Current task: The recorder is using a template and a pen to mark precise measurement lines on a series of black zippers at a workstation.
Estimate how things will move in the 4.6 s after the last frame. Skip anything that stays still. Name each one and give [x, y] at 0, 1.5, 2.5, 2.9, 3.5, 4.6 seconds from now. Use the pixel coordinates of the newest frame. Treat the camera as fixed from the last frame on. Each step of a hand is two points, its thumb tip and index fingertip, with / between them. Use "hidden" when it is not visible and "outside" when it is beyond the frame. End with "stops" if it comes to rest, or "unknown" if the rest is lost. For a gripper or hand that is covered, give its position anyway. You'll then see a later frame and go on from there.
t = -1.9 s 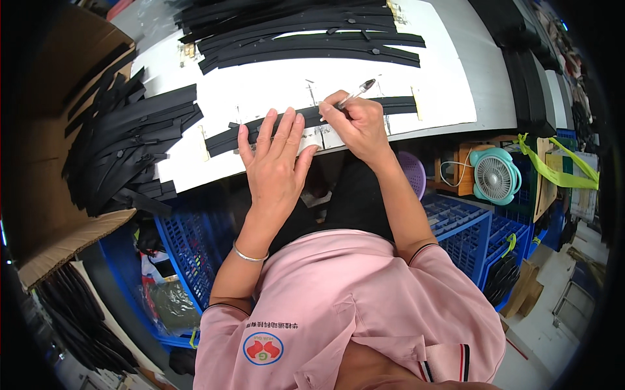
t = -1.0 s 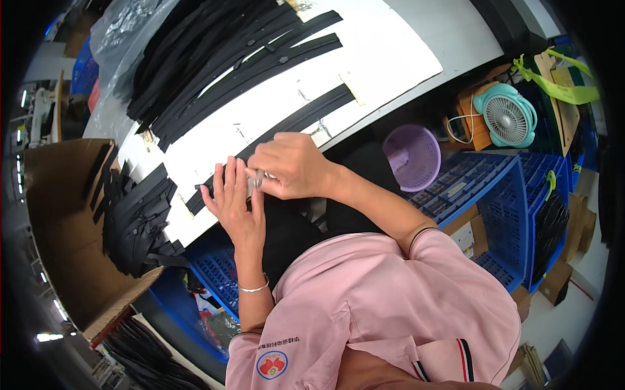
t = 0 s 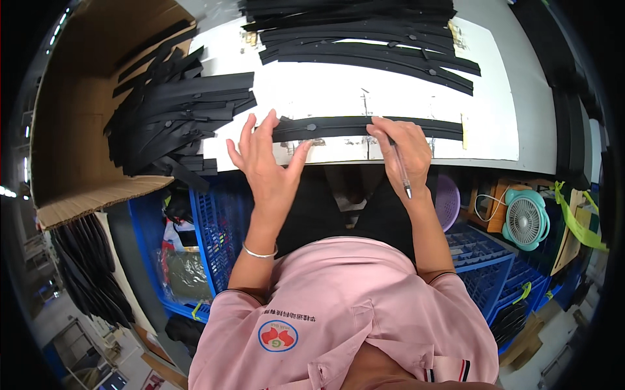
clear marking pen: [401, 168] [331, 101] [334, 137] [379, 147] [408, 187] [462, 145]
black zipper: [363, 126] [364, 121] [362, 125] [355, 90] [361, 83] [361, 83]
left hand: [306, 145]/[276, 114] [313, 158]/[294, 130] [305, 159]/[287, 131] [221, 99]/[218, 78] [217, 83]/[218, 77] [391, 147]/[398, 123]
right hand: [375, 131]/[377, 121] [300, 114]/[305, 113] [314, 141]/[311, 135] [366, 123]/[355, 101] [397, 158]/[398, 140] [449, 134]/[456, 122]

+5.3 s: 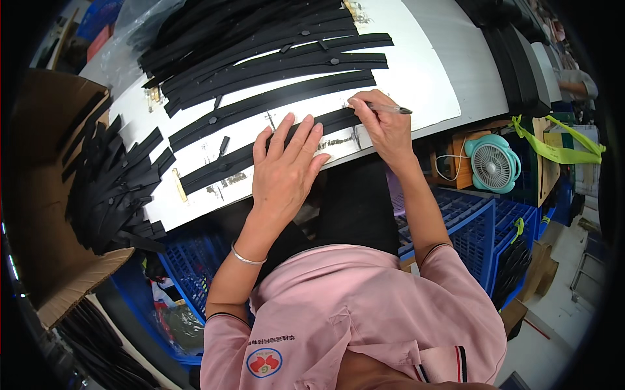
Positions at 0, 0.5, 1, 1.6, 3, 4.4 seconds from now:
clear marking pen: [383, 107] [383, 105] [404, 103] [319, 118] [332, 114] [236, 150]
left hand: [323, 156]/[320, 128] [322, 157]/[319, 127] [293, 178]/[277, 146] [296, 175]/[281, 144] [246, 194]/[215, 170] [245, 192]/[217, 170]
right hand: [355, 103]/[354, 106] [355, 110]/[359, 120] [376, 97]/[364, 103] [289, 126]/[290, 121] [298, 129]/[299, 131] [216, 170]/[223, 168]

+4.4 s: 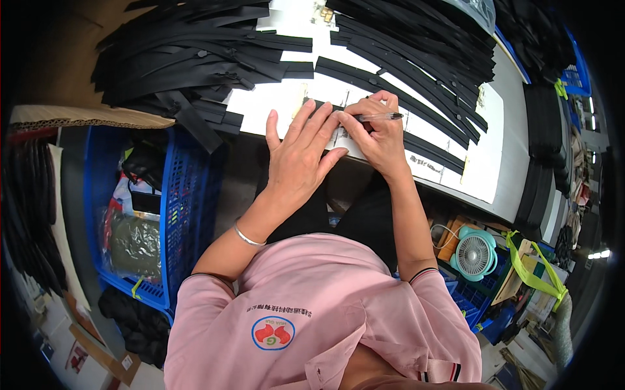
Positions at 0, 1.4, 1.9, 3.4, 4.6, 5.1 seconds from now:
clear marking pen: [373, 117] [445, 177] [423, 194] [381, 125] [435, 151] [426, 146]
black zipper: [393, 134] [402, 95] stops
black zipper: hidden [260, 57] [363, 123] [392, 137] stops
left hand: [339, 153]/[335, 117] [329, 74]/[330, 67] [402, 170]/[415, 135] [343, 161]/[334, 117] stops
right hand: [341, 117]/[346, 120] [432, 149]/[431, 136] [417, 179]/[433, 164] [354, 112]/[350, 109] [412, 132]/[406, 135] [409, 131]/[407, 134]

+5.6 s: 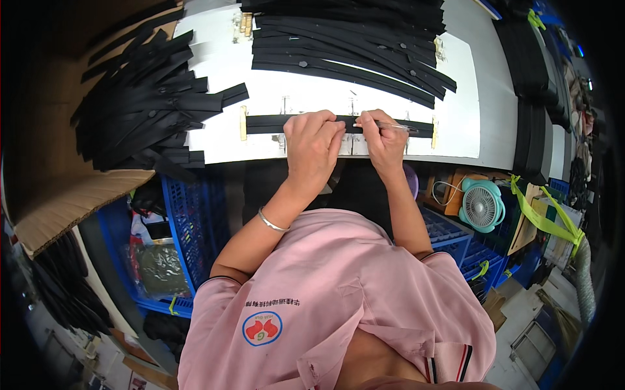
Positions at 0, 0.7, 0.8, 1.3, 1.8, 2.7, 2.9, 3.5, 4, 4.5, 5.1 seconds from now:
clear marking pen: [388, 126] [440, 134] [436, 129] [426, 128] [428, 133] [432, 140] [431, 140] outside outside outside [396, 32]
stack of black zippers: [348, 35] [348, 35] [348, 35] [348, 35] [348, 35] [356, 1] outside outside outside outside outside
left hand: [341, 132]/[341, 127] [336, 132]/[337, 126] [336, 132]/[338, 126] [393, 133]/[396, 125] [393, 134]/[396, 126] [372, 30]/outside outside outside outside outside [275, 85]/[259, 59]
right hand: [362, 113]/[361, 117] [418, 120]/[408, 121] [420, 117]/[411, 118] [413, 116]/[407, 118] [412, 120]/[408, 126] [414, 125]/[407, 130] [415, 125]/[409, 130] outside outside outside [380, 28]/[382, 5]

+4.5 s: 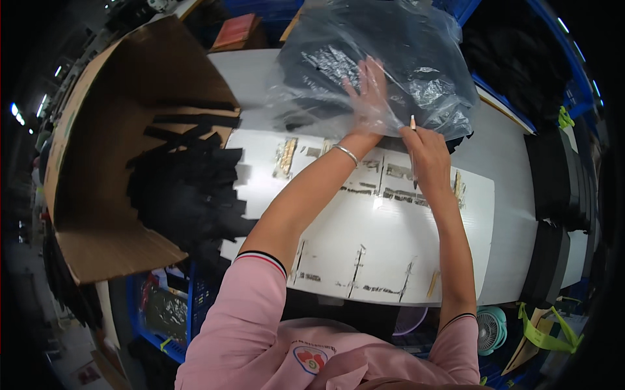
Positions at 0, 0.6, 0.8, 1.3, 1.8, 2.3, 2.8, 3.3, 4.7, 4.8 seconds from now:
clear marking pen: [413, 141] [416, 184] [390, 242] [379, 270] [378, 276] [390, 314] [391, 302] [415, 306] [335, 261] [335, 260]
stack of black zippers: [371, 93] [378, 183] stops
clear plastic bag: [376, 70] [363, 198] stops
black zipper: hidden hidden hidden [211, 217] [220, 215] [259, 240] [333, 262] [351, 263] [348, 268] [349, 269]
loose heap of black zippers: [187, 195] [187, 195] [187, 195] [182, 186] [192, 180] stops
left hand: [377, 88]/[373, 58] [299, 222]/[290, 198] [229, 240]/[206, 223] [254, 214]/[226, 194] [244, 221]/[243, 213] [305, 231]/[308, 229] [373, 266]/[381, 255] [311, 275]/[306, 253] [307, 274]/[298, 252] [307, 274]/[299, 252]
right hand: [408, 141]/[404, 130] [404, 177]/[407, 155] [382, 231]/[386, 214] [371, 259]/[379, 246] [371, 264]/[378, 252] [384, 298]/[394, 291] [387, 288]/[400, 280] [415, 290]/[421, 284] [311, 250]/[313, 245] [311, 253]/[314, 251]

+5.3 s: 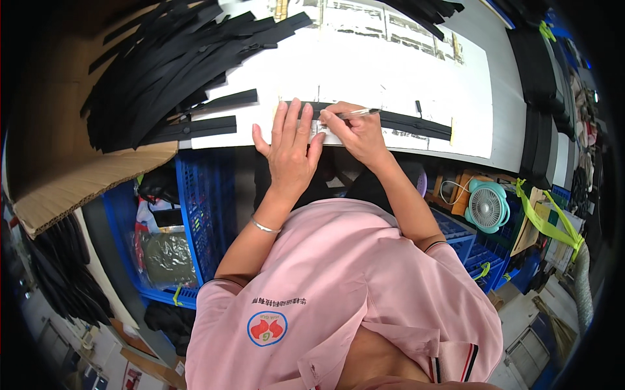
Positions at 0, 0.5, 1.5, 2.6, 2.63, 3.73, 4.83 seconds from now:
clear marking pen: [352, 114] [414, 119] [404, 123] [443, 129] [443, 129] [461, 143] [452, 136]
black zipper: [375, 117] [377, 117] [386, 118] [392, 116] [391, 117] [383, 79] [389, 71]
black zipper: [210, 105] [210, 105] [210, 105] [210, 105] [210, 105] [210, 105] [246, 80]
left hand: [321, 136]/[309, 109] [317, 136]/[306, 107] [368, 125]/[371, 118] [413, 131]/[418, 125] [413, 131]/[418, 125] [408, 113]/[411, 90] [307, 74]/[312, 66]
right hand: [324, 116]/[324, 117] [393, 107]/[388, 109] [383, 115]/[382, 122] [431, 117]/[426, 118] [431, 117]/[426, 118] [445, 126]/[435, 129] [437, 120]/[432, 118]

